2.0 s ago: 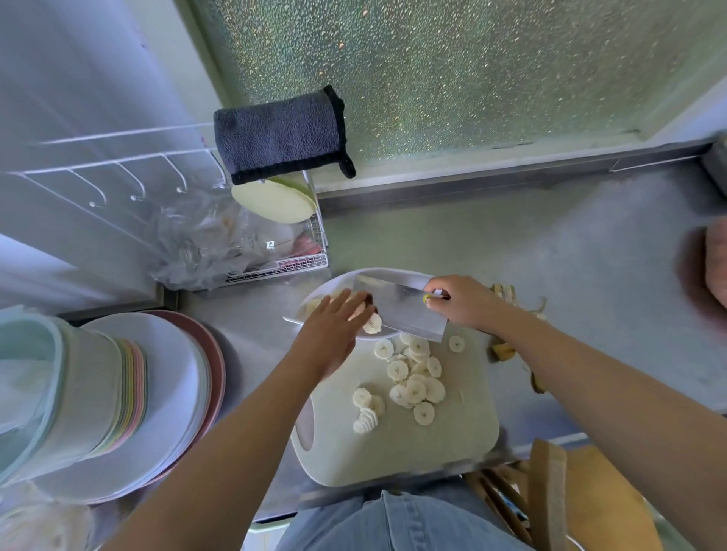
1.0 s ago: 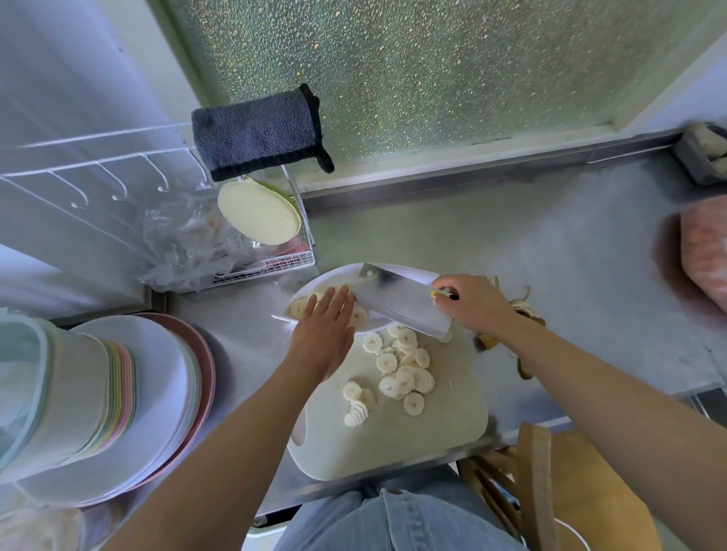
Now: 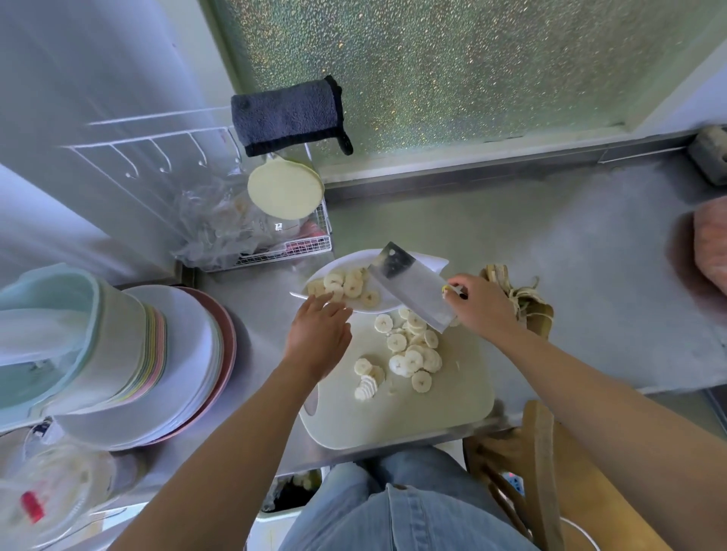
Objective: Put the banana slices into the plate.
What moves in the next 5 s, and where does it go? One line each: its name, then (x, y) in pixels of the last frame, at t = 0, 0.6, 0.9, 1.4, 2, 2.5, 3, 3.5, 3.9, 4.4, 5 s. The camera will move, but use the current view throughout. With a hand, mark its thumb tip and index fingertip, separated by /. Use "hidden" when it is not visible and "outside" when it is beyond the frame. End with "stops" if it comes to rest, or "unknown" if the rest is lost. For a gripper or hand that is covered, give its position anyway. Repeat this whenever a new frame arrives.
steel cleaver with black handle: (415, 289) (418, 383) (413, 395) (413, 396) (386, 400) (406, 325) (402, 300) (422, 289) (419, 289) (460, 323) (486, 392)
small stack of banana slices: (368, 378) (368, 378) (367, 381) (366, 380) (357, 379) (374, 305) hidden hidden hidden hidden hidden
left hand: (342, 327)/(346, 315) (355, 394)/(348, 360) (362, 400)/(352, 357) (361, 395)/(355, 361) (358, 387)/(354, 364) (376, 317)/(372, 297) (377, 300)/(385, 274) (380, 305)/(379, 288) (371, 308)/(368, 286) (375, 340)/(378, 327) (369, 385)/(362, 353)
right hand: (448, 287)/(448, 289) (443, 405)/(442, 414) (443, 420)/(439, 419) (444, 422)/(444, 434) (410, 412)/(411, 424) (430, 335)/(434, 348) (423, 300)/(424, 308) (446, 299)/(453, 314) (443, 298)/(446, 312) (478, 349)/(473, 357) (497, 421)/(495, 422)

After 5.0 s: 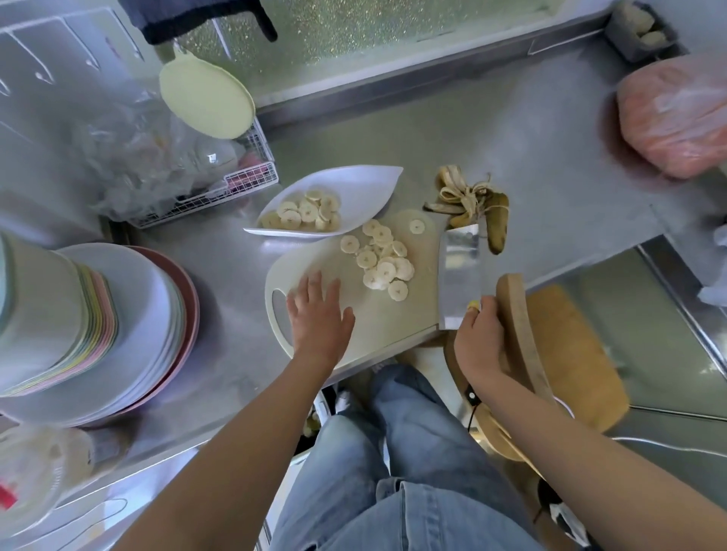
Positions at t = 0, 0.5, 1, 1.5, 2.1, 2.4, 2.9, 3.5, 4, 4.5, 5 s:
steel cleaver with black handle: (460, 284) (417, 298) (411, 297) (420, 279) (380, 206) (379, 204) (387, 205) (390, 205) (396, 208) (394, 204) (382, 199)
large pile of banana slices: (385, 260) (385, 260) (379, 260) (387, 245) (344, 173) (339, 166) (348, 165) (344, 170) hidden hidden hidden
left hand: (348, 304)/(335, 277) (344, 301)/(327, 277) (341, 294)/(328, 275) (331, 278)/(325, 262) (330, 216)/(336, 200) (350, 232)/(368, 203) (344, 229)/(359, 202) (355, 223)/(353, 208) (358, 197)/(357, 177) (349, 196)/(345, 178) (332, 232)/(330, 201)
right hand: (474, 306)/(472, 309) (432, 309)/(432, 320) (427, 307)/(431, 315) (439, 285)/(439, 295) (399, 208)/(403, 215) (395, 206)/(397, 217) (408, 206)/(410, 216) (413, 206)/(413, 215) (423, 211)/(432, 220) (421, 206)/(428, 216) (413, 206)/(423, 211)

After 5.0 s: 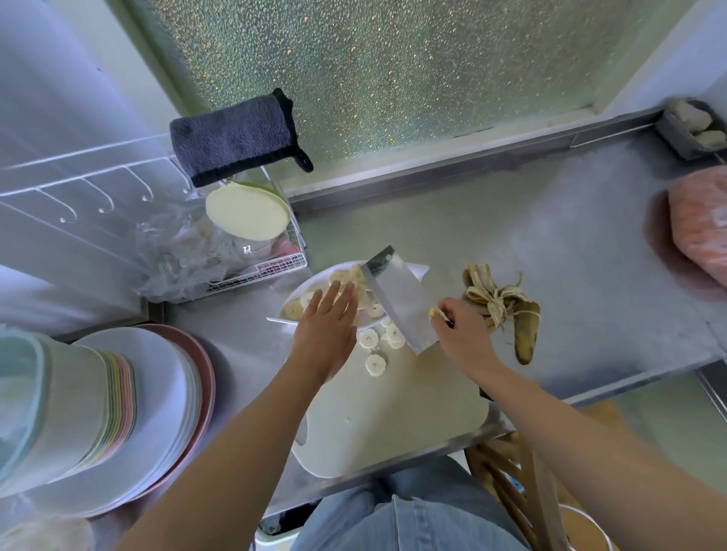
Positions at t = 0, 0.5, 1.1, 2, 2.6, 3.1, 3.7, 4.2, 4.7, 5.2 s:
steel cleaver with black handle: (403, 304) (423, 326) (464, 366) (456, 382) (422, 386) (395, 396) (385, 409) (379, 415) (380, 428) (399, 391)
pale plastic cutting board: (386, 398) (386, 398) (378, 396) (354, 425) stops
small cluster of banana slices: (381, 344) (381, 344) (381, 344) (381, 344) (381, 344) (354, 371) (343, 383) (344, 386) (339, 383) (362, 337)
left hand: (351, 330)/(353, 297) (322, 365)/(325, 336) (358, 388)/(334, 347) (332, 439)/(302, 376) (350, 445)/(299, 382) (350, 446)/(292, 382) (334, 429)/(313, 397) (331, 433)/(309, 408) (330, 427)/(306, 404) (339, 375)/(325, 358)
right hand: (435, 314)/(444, 324) (448, 341)/(445, 350) (481, 388)/(477, 397) (478, 405)/(472, 412) (448, 404)/(450, 421) (418, 397)/(419, 397) (411, 411)/(414, 418) (407, 417)/(414, 424) (403, 423)/(408, 436) (423, 389)/(435, 405)

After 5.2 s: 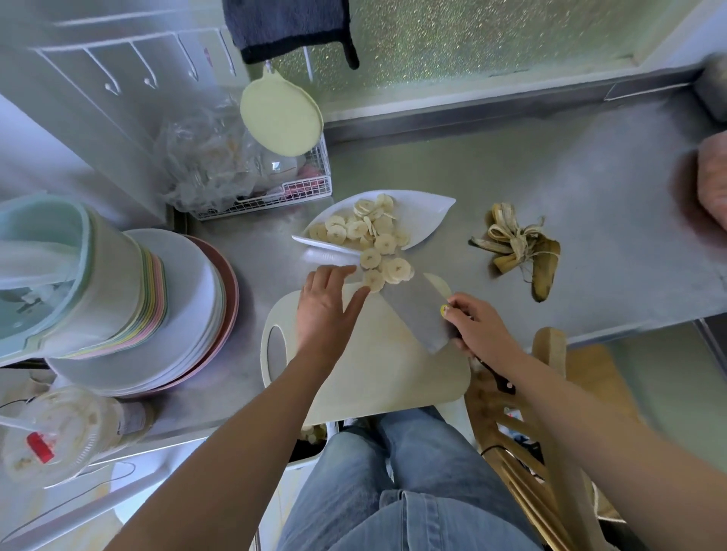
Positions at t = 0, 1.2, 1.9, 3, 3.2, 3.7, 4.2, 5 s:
steel cleaver with black handle: (420, 310) (455, 252) (445, 252) (449, 250) (447, 246) (427, 229) (426, 230) (419, 229)
small cluster of banana slices: (383, 265) (430, 205) (418, 198) hidden hidden hidden hidden hidden
left hand: (364, 288)/(350, 273) (428, 236)/(418, 220) (430, 233)/(414, 208) (425, 224)/(414, 198) (419, 208)/(407, 197) (340, 181)/(375, 194) (353, 181)/(382, 197) (333, 186)/(364, 199)
right hand: (444, 308)/(455, 324) (479, 257)/(480, 268) (470, 256)/(466, 268) (474, 256)/(481, 269) (478, 253)/(482, 268) (459, 238)/(466, 253) (461, 238)/(469, 251) (453, 237)/(457, 251)

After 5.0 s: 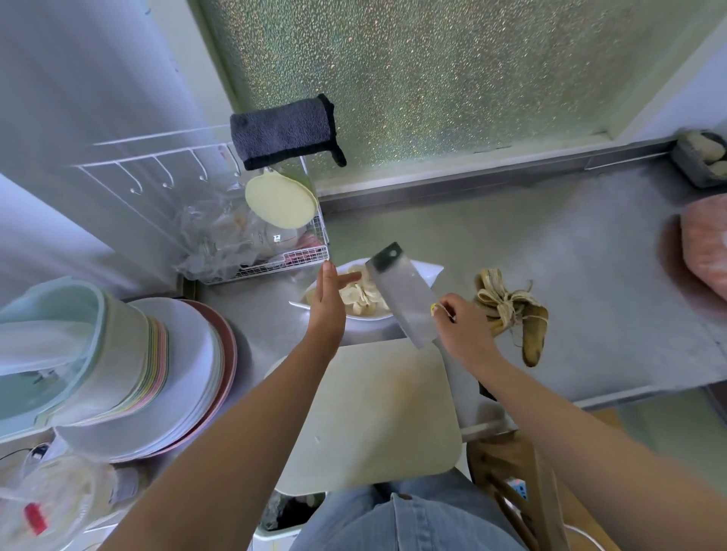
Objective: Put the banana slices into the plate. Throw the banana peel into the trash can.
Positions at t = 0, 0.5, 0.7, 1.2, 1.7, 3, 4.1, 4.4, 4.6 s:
steel cleaver with black handle: (406, 299) (399, 316) (398, 319) (458, 327) (542, 306) (493, 306) (488, 316) stops
bunch of banana peels: (511, 310) (511, 310) (511, 310) (511, 310) (511, 310) (430, 290) (308, 392) (283, 457) (248, 494)
left hand: (324, 263)/(354, 271) (326, 302)/(336, 304) (330, 336)/(340, 339) (374, 405)/(365, 361) (479, 333)/(471, 298) (426, 279)/(434, 270) (289, 385)/(291, 375) (262, 450)/(291, 431) (220, 485)/(261, 465)
right hand: (437, 307)/(442, 320) (426, 328)/(428, 341) (415, 346)/(412, 340) (470, 354)/(470, 343) (542, 325)/(552, 327) (497, 330)/(501, 314) (325, 403)/(306, 397) (276, 440)/(269, 432) (247, 505)/(239, 478)

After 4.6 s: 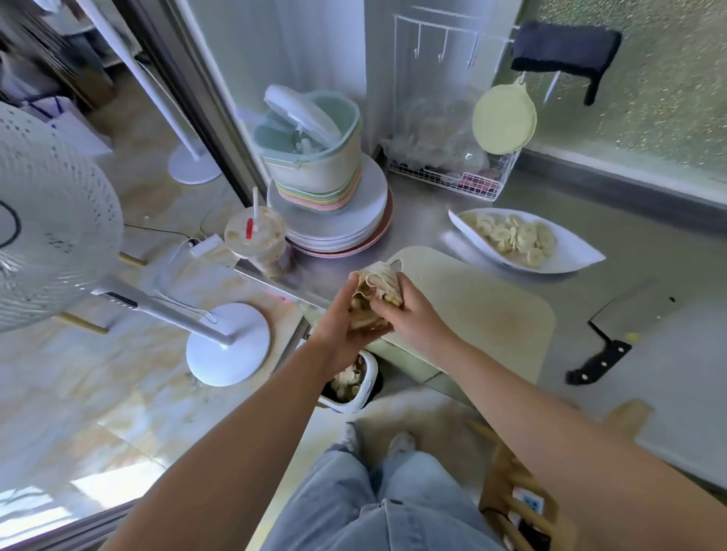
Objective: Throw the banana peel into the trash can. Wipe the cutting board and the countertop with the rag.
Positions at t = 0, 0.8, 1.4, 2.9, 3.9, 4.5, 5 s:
pale plastic cutting board: (466, 318) (466, 318) (466, 318) (466, 301) (474, 297) stops
bunch of banana peels: (375, 295) (317, 360) (341, 356) (362, 351) stops
dark gray rag with black trim: (565, 51) (565, 51) (565, 51) (565, 51) (574, 29) (561, 88) (501, 201)
left hand: (362, 277)/(390, 286) (312, 345)/(312, 352) (339, 346)/(339, 357) (420, 282)/(417, 281) (493, 91)/(497, 100) (528, 66)/(532, 79) (481, 179)/(475, 176)
right hand: (371, 300)/(372, 284) (372, 318)/(376, 302) (375, 322)/(375, 301) (463, 306)/(475, 285) (618, 11)/(624, 5) (591, 102)/(562, 92) (523, 197)/(530, 184)

